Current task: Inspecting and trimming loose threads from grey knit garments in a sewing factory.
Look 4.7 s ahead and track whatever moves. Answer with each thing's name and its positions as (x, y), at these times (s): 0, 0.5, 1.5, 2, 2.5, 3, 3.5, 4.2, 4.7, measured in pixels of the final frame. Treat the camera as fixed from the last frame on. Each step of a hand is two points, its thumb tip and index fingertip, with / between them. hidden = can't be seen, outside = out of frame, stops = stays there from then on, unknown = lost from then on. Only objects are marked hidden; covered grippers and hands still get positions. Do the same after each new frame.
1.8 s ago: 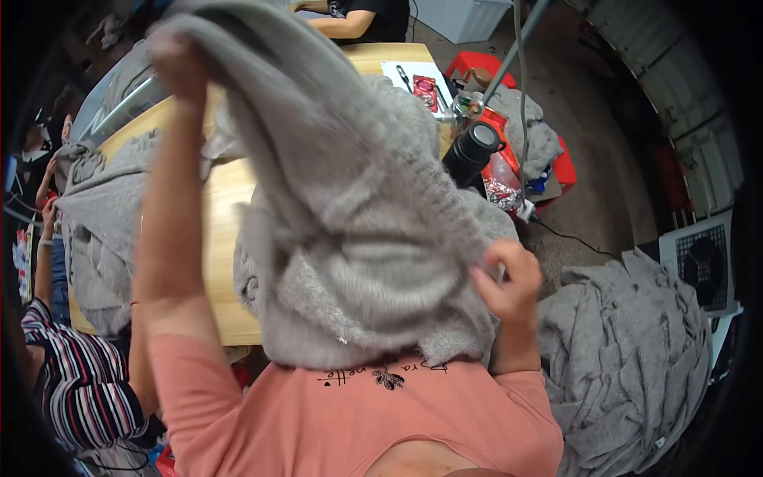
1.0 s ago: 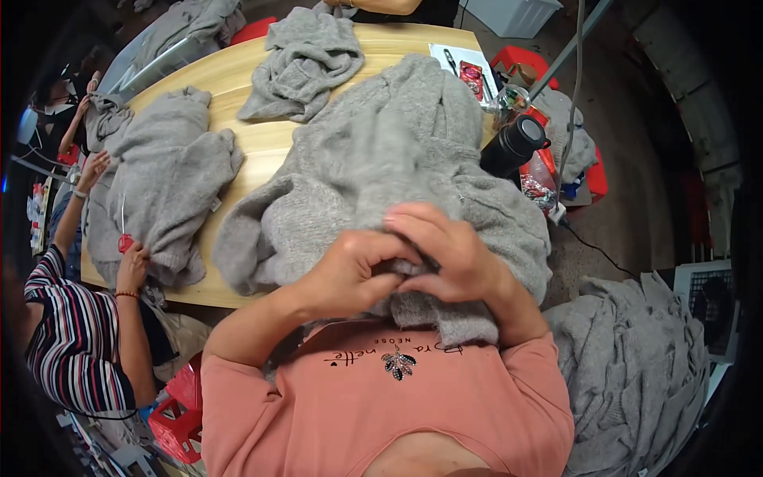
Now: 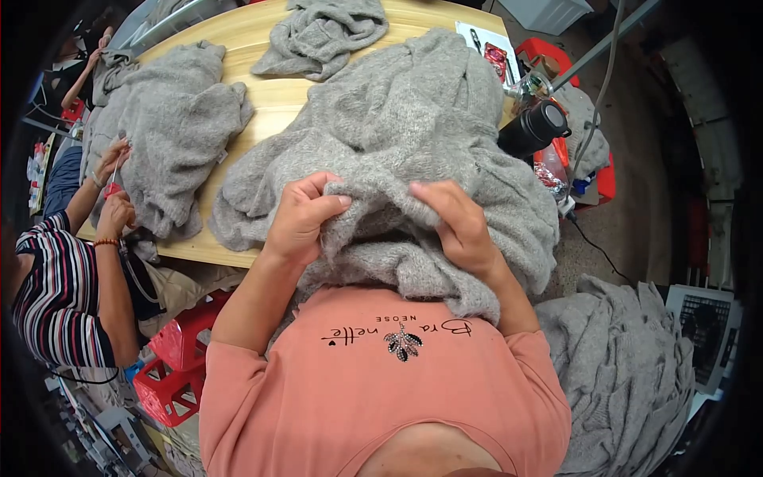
grey knit cardigan: (384, 197) (395, 181) (427, 173) (416, 175) (392, 168) (386, 169) (388, 177) (383, 180) (377, 184)
left hand: (345, 197)/(352, 186) (365, 195)/(368, 190) (332, 205)/(347, 194) (335, 199)/(351, 184) (349, 200)/(363, 182) (355, 207)/(366, 191) (347, 183)/(356, 171) (354, 192)/(356, 188) (321, 183)/(325, 181)
right hand: (441, 220)/(414, 191) (394, 260)/(390, 253) (366, 203)/(369, 199) (375, 204)/(378, 200) (390, 192)/(383, 184) (390, 200)/(387, 190) (447, 164)/(442, 149) (399, 172)/(398, 175) (405, 194)/(399, 183)

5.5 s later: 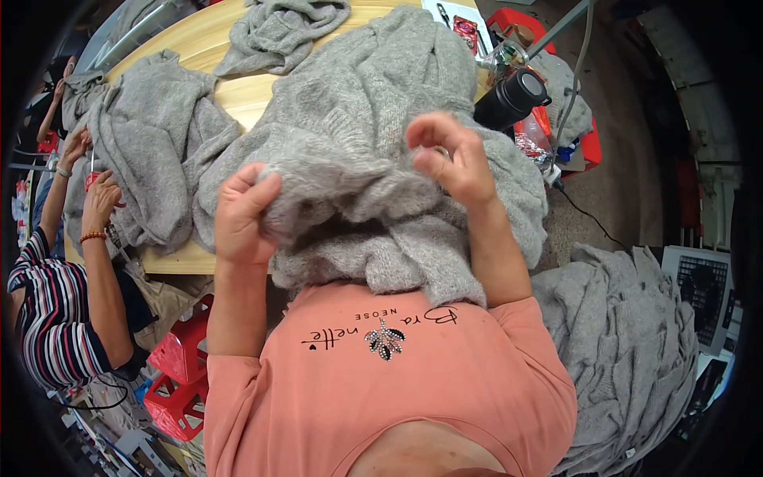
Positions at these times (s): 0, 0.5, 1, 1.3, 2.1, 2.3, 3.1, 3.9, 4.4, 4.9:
left hand: (279, 180)/(285, 172) (230, 166)/(242, 160) (358, 209)/(361, 214) (341, 199)/(347, 193) (323, 193)/(327, 180) (306, 192)/(311, 179) (310, 197)/(315, 191) (371, 196)/(374, 208) (349, 198)/(353, 212) (346, 197)/(352, 210)
right hand: (410, 163)/(411, 143) (421, 177)/(417, 164) (382, 233)/(370, 228) (367, 204)/(354, 198) (382, 174)/(371, 166) (425, 154)/(418, 138) (410, 185)/(417, 157) (386, 236)/(376, 230) (382, 220)/(370, 211) (375, 220)/(364, 212)

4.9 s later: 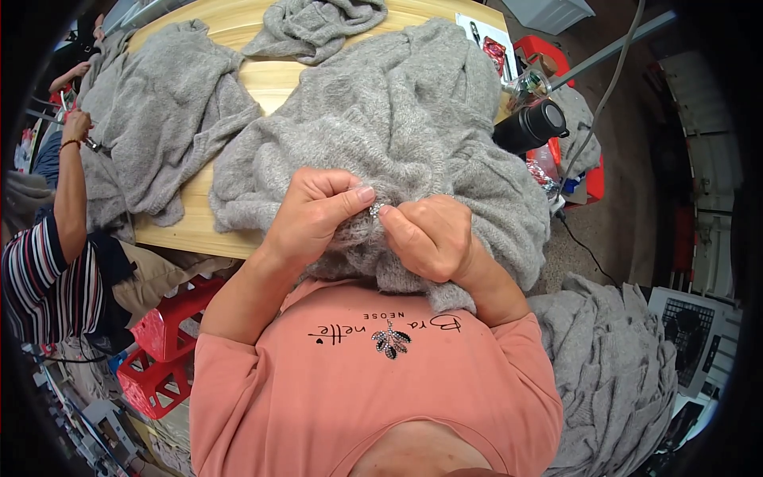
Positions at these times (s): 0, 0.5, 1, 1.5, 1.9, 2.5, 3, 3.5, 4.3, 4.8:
left hand: (370, 193)/(374, 207) (361, 201)/(368, 189) (356, 200)/(358, 193) (356, 205)/(356, 199) (352, 198)/(353, 194) (360, 201)/(357, 197) (335, 186)/(336, 181) (355, 209)/(353, 206) (366, 221)/(366, 217) (280, 176)/(294, 161)
right hand: (394, 220)/(388, 210) (384, 203)/(379, 194) (383, 200)/(378, 188) (389, 203)/(383, 194) (384, 206)/(380, 194) (386, 204)/(386, 191) (439, 188)/(436, 176) (462, 164)/(455, 148) (396, 206)/(403, 198) (433, 177)/(430, 164)

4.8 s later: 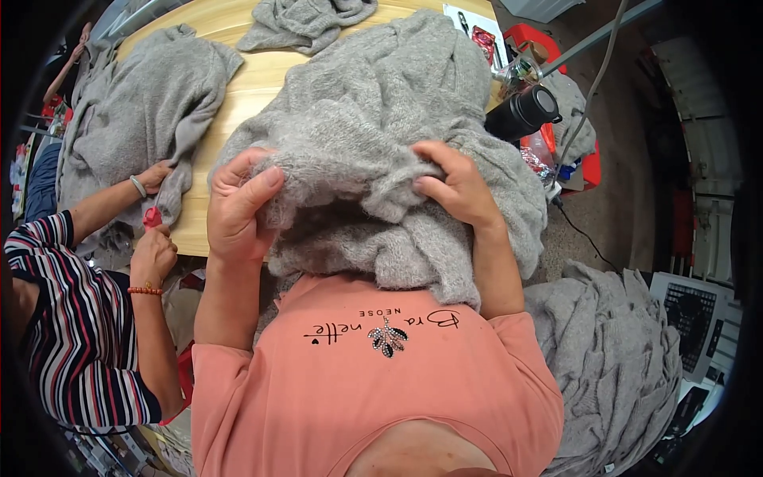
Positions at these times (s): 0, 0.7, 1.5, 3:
grey knit cardigan: (372, 173) (373, 168) (368, 169) (375, 188)
left hand: (264, 176)/(279, 160) (377, 194)/(380, 201) (355, 191)/(359, 187) (351, 185)/(345, 146)
right hand: (424, 168)/(421, 155) (391, 226)/(387, 221) (375, 191)/(371, 184) (410, 284)/(402, 280)

